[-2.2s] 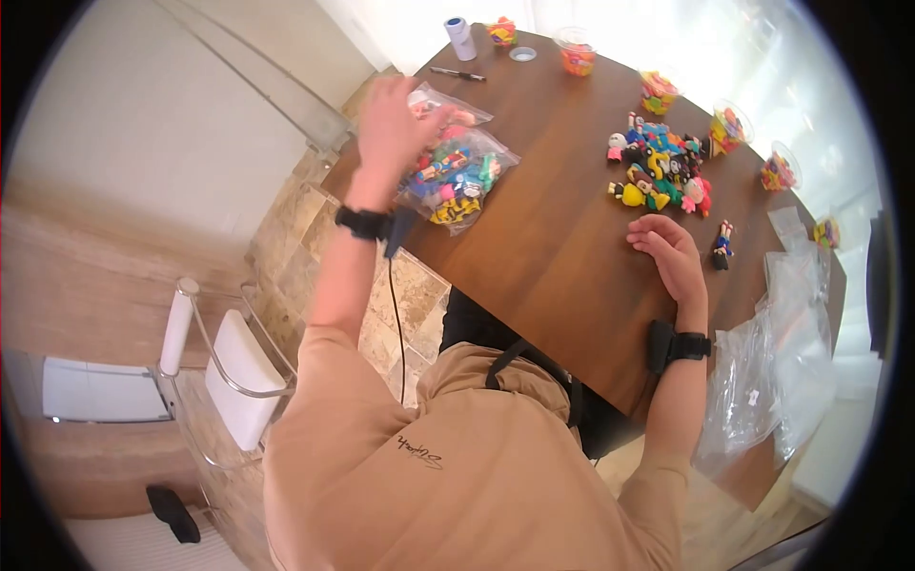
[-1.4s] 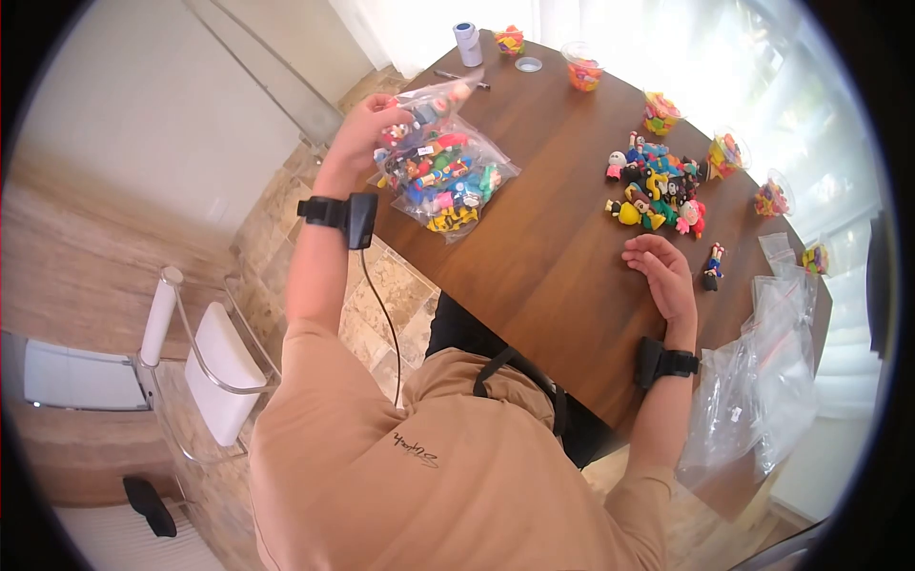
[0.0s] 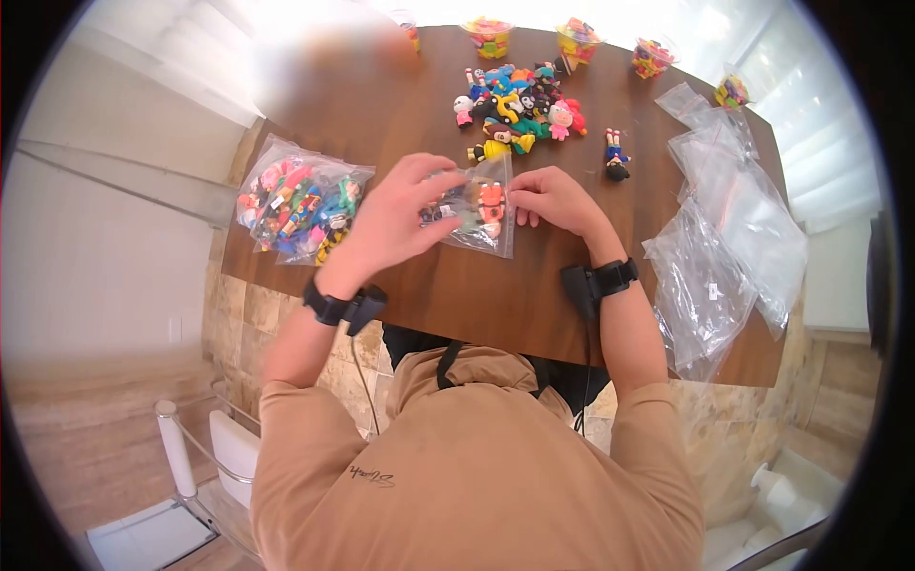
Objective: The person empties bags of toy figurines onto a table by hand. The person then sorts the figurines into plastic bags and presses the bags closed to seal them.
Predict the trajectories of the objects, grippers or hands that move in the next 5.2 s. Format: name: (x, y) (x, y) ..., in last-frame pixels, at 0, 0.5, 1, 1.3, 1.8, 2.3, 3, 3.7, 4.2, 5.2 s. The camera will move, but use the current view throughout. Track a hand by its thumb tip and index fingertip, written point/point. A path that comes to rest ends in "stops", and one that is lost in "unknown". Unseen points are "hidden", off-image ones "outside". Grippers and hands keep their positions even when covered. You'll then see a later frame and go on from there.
clear zip bag of orange, red and grey figurines: (466, 208) (439, 203) (448, 202) (453, 197) (469, 202) (479, 203) (564, 91) (555, 66) (560, 81) (588, 87)
left hand: (452, 222)/(466, 183) (504, 219)/(490, 216) (469, 191)/(464, 197) (472, 189)/(471, 188) (455, 208)/(425, 180) (439, 195)/(453, 186) (601, 63)/(589, 52) (593, 33)/(568, 15) (582, 18)/(551, 39) (584, 49)/(560, 46)
right hand: (509, 199)/(510, 207) (499, 205)/(502, 213) (505, 200)/(511, 207) (523, 181)/(530, 185) (520, 186)/(510, 189) (533, 170)/(516, 170) (599, 128)/(586, 119) (548, 146)/(553, 150) (546, 151)/(555, 135) (545, 156)/(546, 149)

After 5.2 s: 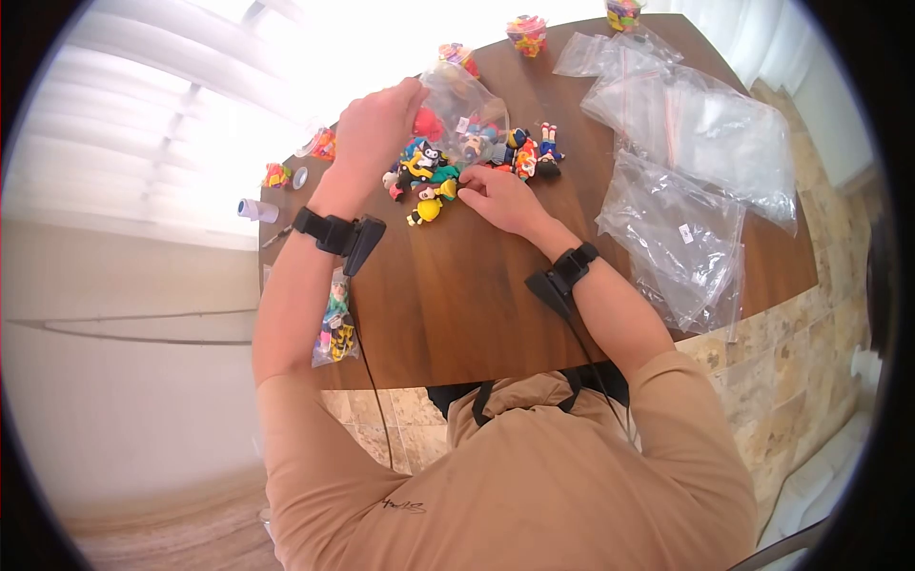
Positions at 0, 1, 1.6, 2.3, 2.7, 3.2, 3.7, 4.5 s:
clear zip bag of orange, red and grey figurines: (457, 114) (671, 212) (673, 233) (648, 228) stops
clear zip bag of red, green and blue figurines: (304, 318) (304, 318) (304, 318) (304, 318) (307, 313) (311, 313) (319, 308) (433, 283)
left hand: (423, 90)/(407, 100) (616, 165)/(614, 178) (649, 254)/(690, 239) (608, 243)/(620, 194) (323, 301)/(286, 284) (283, 302)/(280, 300) (281, 304)/(290, 289) (460, 301)/(420, 250)

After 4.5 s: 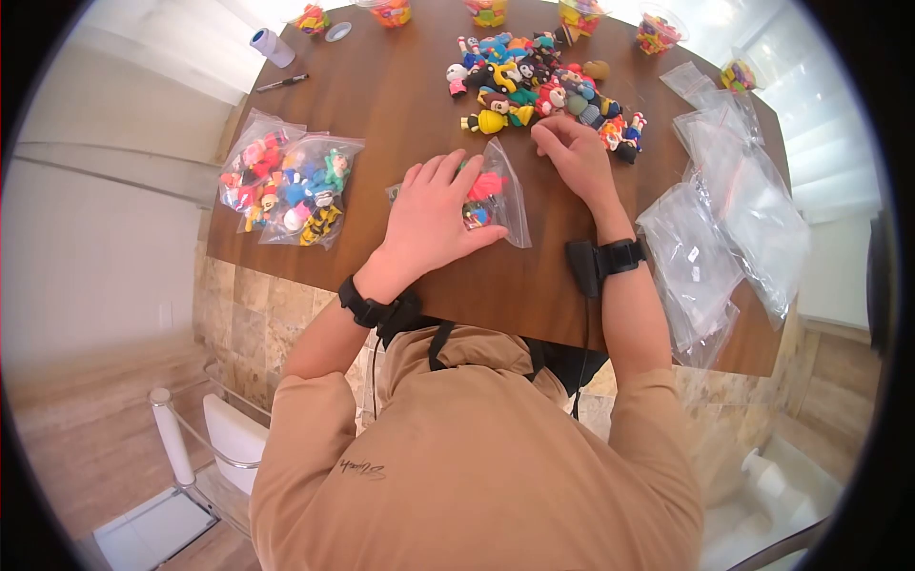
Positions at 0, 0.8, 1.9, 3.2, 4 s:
clear zip bag of red, green and blue figurines: (466, 200) (456, 195) (460, 189) (507, 181) (445, 150)
left hand: (496, 232)/(479, 159) (509, 217)/(489, 191) (442, 155)/(448, 161) (466, 201)/(468, 182) (417, 147)/(431, 139)
right hand: (532, 133)/(532, 133) (504, 177)/(507, 187) (521, 156)/(530, 168) (559, 112)/(536, 123) (546, 137)/(507, 131)

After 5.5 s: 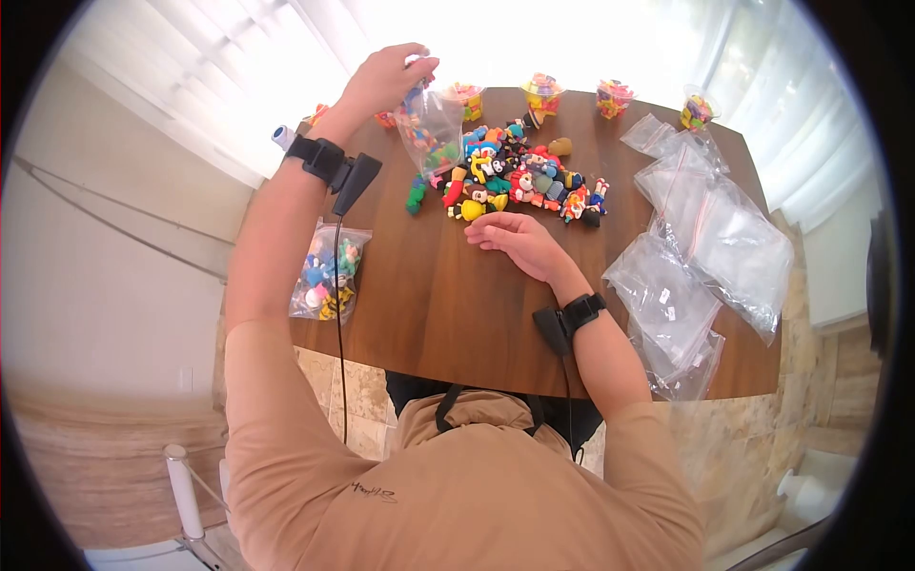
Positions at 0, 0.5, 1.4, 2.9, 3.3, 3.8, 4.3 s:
clear zip bag of red, green and blue figurines: (427, 126) (428, 118) (683, 265) (668, 302) stops
clear zip bag of blue, teal and yellow figurines: (330, 276) (330, 276) (330, 276) (432, 286) (438, 283) (427, 277) (438, 279)
left hand: (434, 59)/(425, 63) (447, 45)/(431, 53) (659, 215)/(657, 224) (431, 322)/(418, 263) (446, 312)/(434, 255) (443, 308)/(435, 254) (443, 302)/(435, 254)
right hand: (487, 229)/(472, 226) (487, 229)/(472, 225) (490, 229)/(475, 225) (466, 267)/(457, 253) (465, 275)/(467, 283) (469, 275)/(468, 281) (468, 265)/(470, 277)

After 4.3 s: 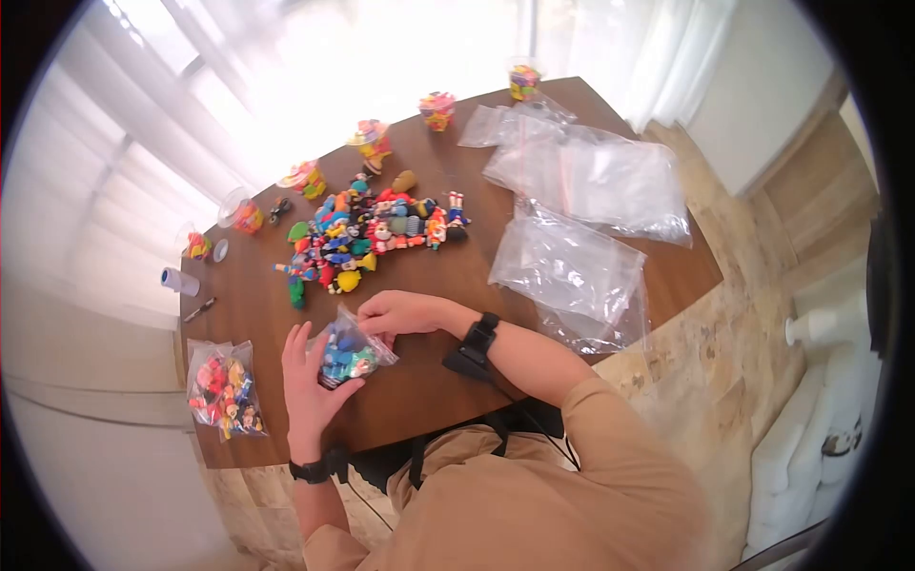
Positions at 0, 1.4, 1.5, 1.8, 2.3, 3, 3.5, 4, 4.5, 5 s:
clear zip bag of blue, teal and yellow figurines: (347, 354) (329, 360) (329, 361) (320, 358) (332, 363) (344, 355) (337, 351) (297, 302) (283, 244) (270, 230)
left hand: (356, 375)/(327, 338) (352, 355)/(354, 356) (348, 354)/(350, 356) (295, 364)/(300, 366) (316, 362)/(297, 354) (339, 377)/(315, 361) (335, 374)/(341, 344) (274, 314)/(280, 294) (273, 225)/(265, 211) (241, 176)/(242, 186)
right hand: (361, 332)/(369, 341) (365, 341)/(373, 348) (367, 340)/(375, 346) (369, 327)/(376, 333) (365, 343)/(371, 347) (357, 310)/(344, 313) (365, 283)/(351, 288) (374, 264)/(350, 266) (360, 279)/(350, 283) (360, 284)/(351, 289)

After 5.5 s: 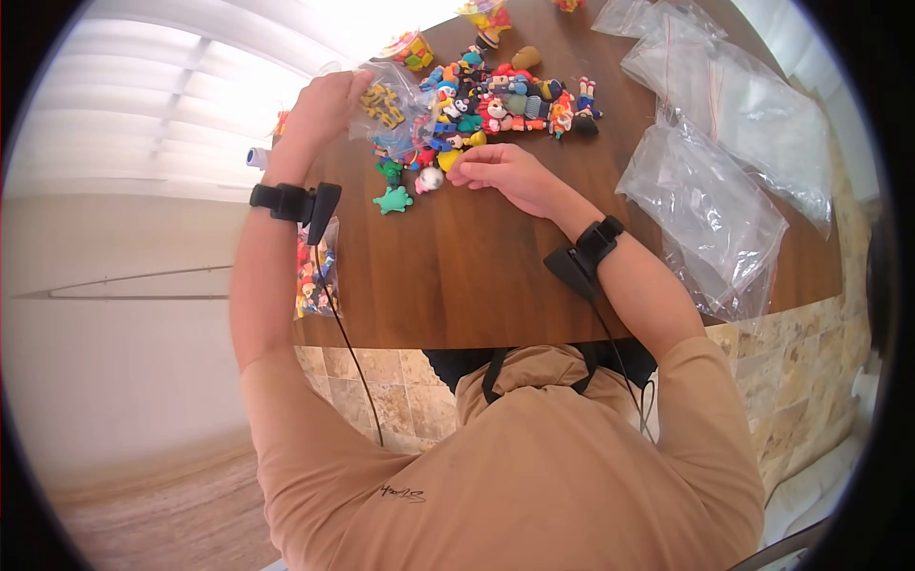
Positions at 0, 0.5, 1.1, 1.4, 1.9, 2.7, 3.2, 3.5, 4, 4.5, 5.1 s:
clear zip bag of blue, teal and yellow figurines: (389, 110) (405, 106) (391, 82) (410, 45) (723, 196) (680, 197) stops
clear zip bag of red, pink and white figurines: (290, 254) (290, 254) (290, 254) (290, 254) (290, 254) (290, 254) (289, 260) (279, 265) (406, 263) (440, 257) (433, 259)
left hand: (374, 74)/(358, 94) (384, 86)/(376, 96) (291, 38)/(295, 37) (329, 10)/(355, 4) (660, 108)/(668, 121) (277, 220)/(257, 214) (304, 251)/(275, 252) (280, 252)/(276, 256) (402, 282)/(392, 245) (456, 270)/(424, 222) (464, 264)/(425, 224)
right hand: (462, 166)/(451, 171) (461, 167)/(450, 173) (462, 168)/(450, 175) (461, 174)/(450, 178) (471, 178)/(451, 175) (461, 179)/(450, 180) (463, 178)/(451, 180) (462, 178)/(449, 178) (463, 199)/(459, 206) (465, 234)/(470, 238) (470, 234)/(479, 239)

